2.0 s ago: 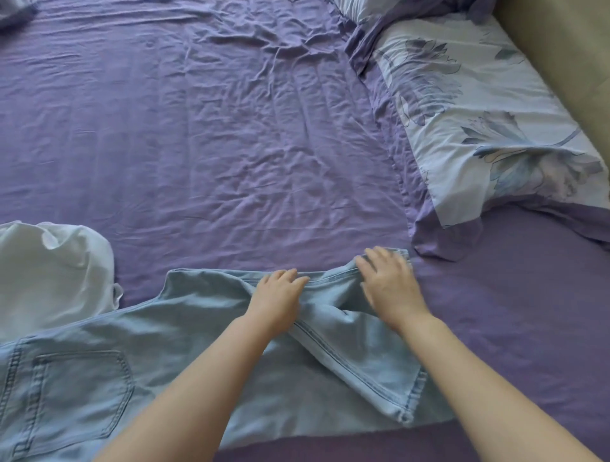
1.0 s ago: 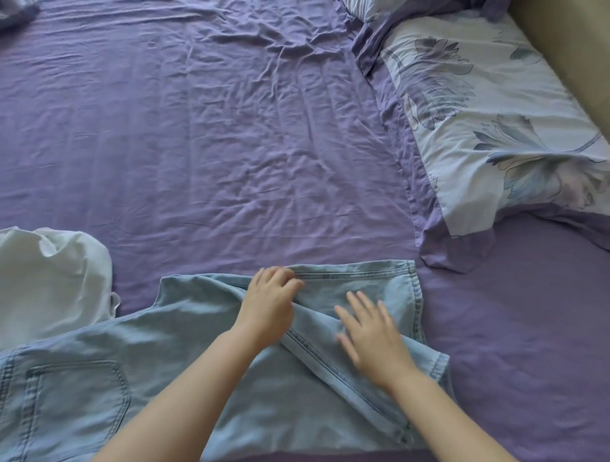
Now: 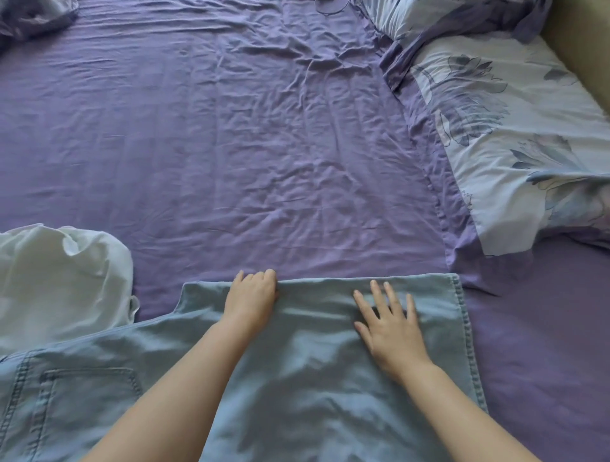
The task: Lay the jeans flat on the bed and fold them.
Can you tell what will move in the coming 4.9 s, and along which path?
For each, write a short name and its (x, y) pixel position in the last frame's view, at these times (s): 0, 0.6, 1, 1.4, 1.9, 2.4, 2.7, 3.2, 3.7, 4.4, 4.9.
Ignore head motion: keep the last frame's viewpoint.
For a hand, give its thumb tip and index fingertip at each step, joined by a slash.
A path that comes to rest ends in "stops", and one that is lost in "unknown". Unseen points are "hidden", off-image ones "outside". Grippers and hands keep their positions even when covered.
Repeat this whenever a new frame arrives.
light blue jeans: (248, 381) (212, 378) (220, 379) (210, 389) (198, 389) (216, 382) (216, 391) (230, 393) (221, 393) (213, 398) (227, 392)
left hand: (273, 283)/(269, 281) (298, 369)/(294, 341) outside/(339, 422) (317, 386)/(313, 384) (293, 386)/(298, 379) (356, 461)/(361, 450) outside/(393, 461) (343, 431)/(373, 393) (316, 449)/(333, 412) (303, 455)/(323, 419) outside/(339, 438)
right hand: (355, 330)/(356, 295) (334, 367)/(342, 339) (344, 457)/(351, 419) (427, 448)/(403, 422) (380, 426)/(350, 395) (418, 420)/(415, 383) (474, 438)/(449, 395) (390, 406)/(391, 367) (388, 412)/(387, 381) (468, 449)/(447, 436) outside/(376, 453)

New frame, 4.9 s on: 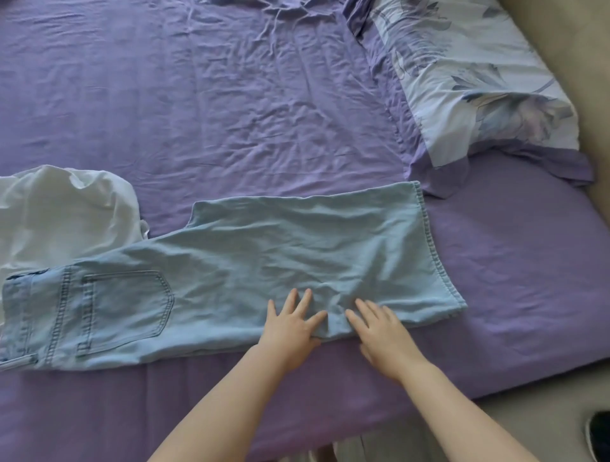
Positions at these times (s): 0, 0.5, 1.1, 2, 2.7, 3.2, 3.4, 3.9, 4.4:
light blue jeans: (234, 281) (254, 275) (222, 283) (184, 291) (157, 307) (181, 297) (233, 282) (291, 281) (292, 280)
left hand: (319, 335)/(325, 306) (246, 322)/(245, 299) (115, 311)/(92, 278) (42, 302)/(39, 309) outside (116, 289)/(82, 256) (206, 298)/(166, 248) (225, 291)/(225, 259) (233, 291)/(216, 260)
right hand: (365, 346)/(353, 313) (260, 316)/(259, 292) (154, 336)/(173, 302) (101, 328)/(108, 294) (73, 343)/(88, 308) (126, 254)/(119, 267) (162, 252)/(171, 255) (283, 267)/(293, 251) (264, 274)/(287, 244)

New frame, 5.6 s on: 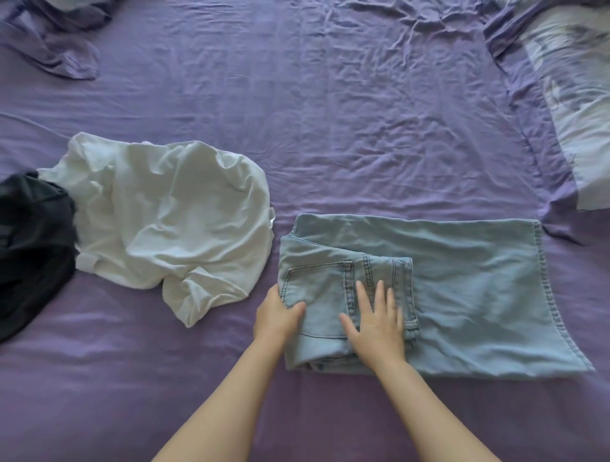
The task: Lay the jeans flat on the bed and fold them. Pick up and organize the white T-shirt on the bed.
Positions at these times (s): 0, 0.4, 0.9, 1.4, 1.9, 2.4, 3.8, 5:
light blue jeans: (419, 295) (483, 307) (523, 297) (511, 298) (501, 293) (513, 296) (480, 211) (472, 204)
left hand: (303, 303)/(285, 283) (386, 284)/(407, 263) (480, 278)/(490, 238) (490, 308)/(494, 274) (491, 306)/(480, 275) (494, 309)/(479, 275) (469, 255)/(451, 225) (214, 306)/(199, 301)
right hand: (341, 312)/(360, 280) (369, 258)/(367, 255) (557, 262)/(550, 257) (511, 300)/(519, 270) (504, 291)/(508, 262) (562, 323)/(551, 288) (475, 252)/(484, 227) (254, 294)/(272, 282)

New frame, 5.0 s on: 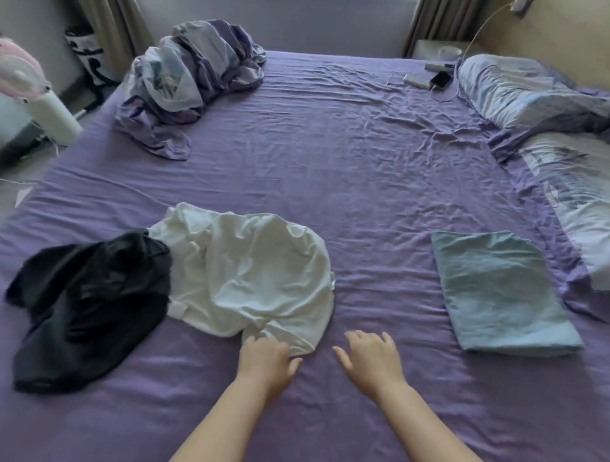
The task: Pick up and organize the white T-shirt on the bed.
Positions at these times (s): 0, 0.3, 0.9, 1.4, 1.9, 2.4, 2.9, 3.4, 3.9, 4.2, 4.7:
white T-shirt: (267, 276) (267, 276) (269, 280) (248, 242) (211, 204) (255, 171) (249, 129) (253, 177) (237, 168) (277, 186) (251, 157)
left hand: (300, 355)/(281, 350) (240, 350)/(220, 355) (231, 325)/(233, 314) (191, 206)/(192, 210) outside outside outside (173, 8)/(178, 15) outside (172, 14)/outside outside
right hand: (335, 345)/(345, 336) (276, 340)/(291, 338) (267, 342)/(271, 340) (279, 214)/(277, 218) outside (201, 76)/(236, 52) outside outside outside/(214, 7) outside (272, 95)/(278, 103)

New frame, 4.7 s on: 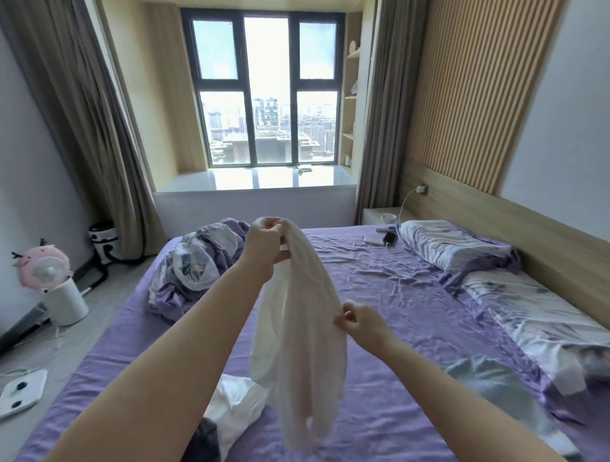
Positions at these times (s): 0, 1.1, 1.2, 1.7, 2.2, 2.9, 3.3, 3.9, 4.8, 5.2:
white T-shirt: (303, 338) (322, 342) (321, 337) (319, 349) (319, 378) (307, 423) (283, 394) (305, 379) (300, 348) (311, 369)
left hand: (283, 223)/(285, 221) (327, 302)/(307, 254) (312, 295)/(303, 261) (312, 275)/(310, 276) (326, 310)/(317, 311) (302, 362)/(292, 366) (298, 284)/(300, 299) (293, 303)/(283, 295) (291, 245)/(295, 256) (265, 291)/(258, 281)
right hand: (337, 320)/(341, 324) (319, 240)/(314, 242) (322, 241)/(316, 241) (325, 305)/(323, 292) (325, 286)/(332, 294) (328, 332)/(329, 327) (303, 359)/(318, 345) (318, 302)/(315, 308) (316, 323)/(327, 331) (321, 311)/(320, 316)

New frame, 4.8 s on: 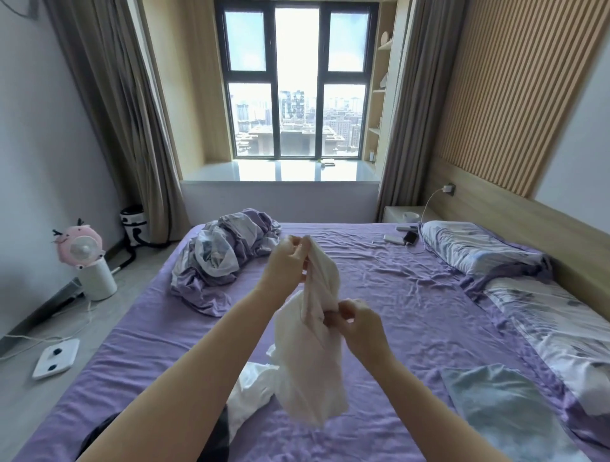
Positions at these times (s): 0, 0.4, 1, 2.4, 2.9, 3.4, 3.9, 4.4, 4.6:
white T-shirt: (310, 338) (319, 360) (325, 355) (313, 337) (310, 364) (333, 383) (318, 356) (336, 375) (359, 379)
left hand: (306, 237)/(310, 247) (279, 280)/(273, 271) (316, 275)/(307, 289) (323, 258)/(322, 267) (278, 294)/(268, 301) (346, 304)/(333, 316) (287, 273)/(274, 297) (333, 322)/(318, 317) (314, 293)/(312, 299)
right hand: (326, 315)/(337, 324) (332, 304)/(331, 309) (351, 335)/(356, 329) (346, 381)/(352, 362) (358, 304)/(345, 303) (344, 326)/(360, 322) (370, 290)/(357, 291) (346, 285)/(338, 294) (364, 302)/(361, 310)

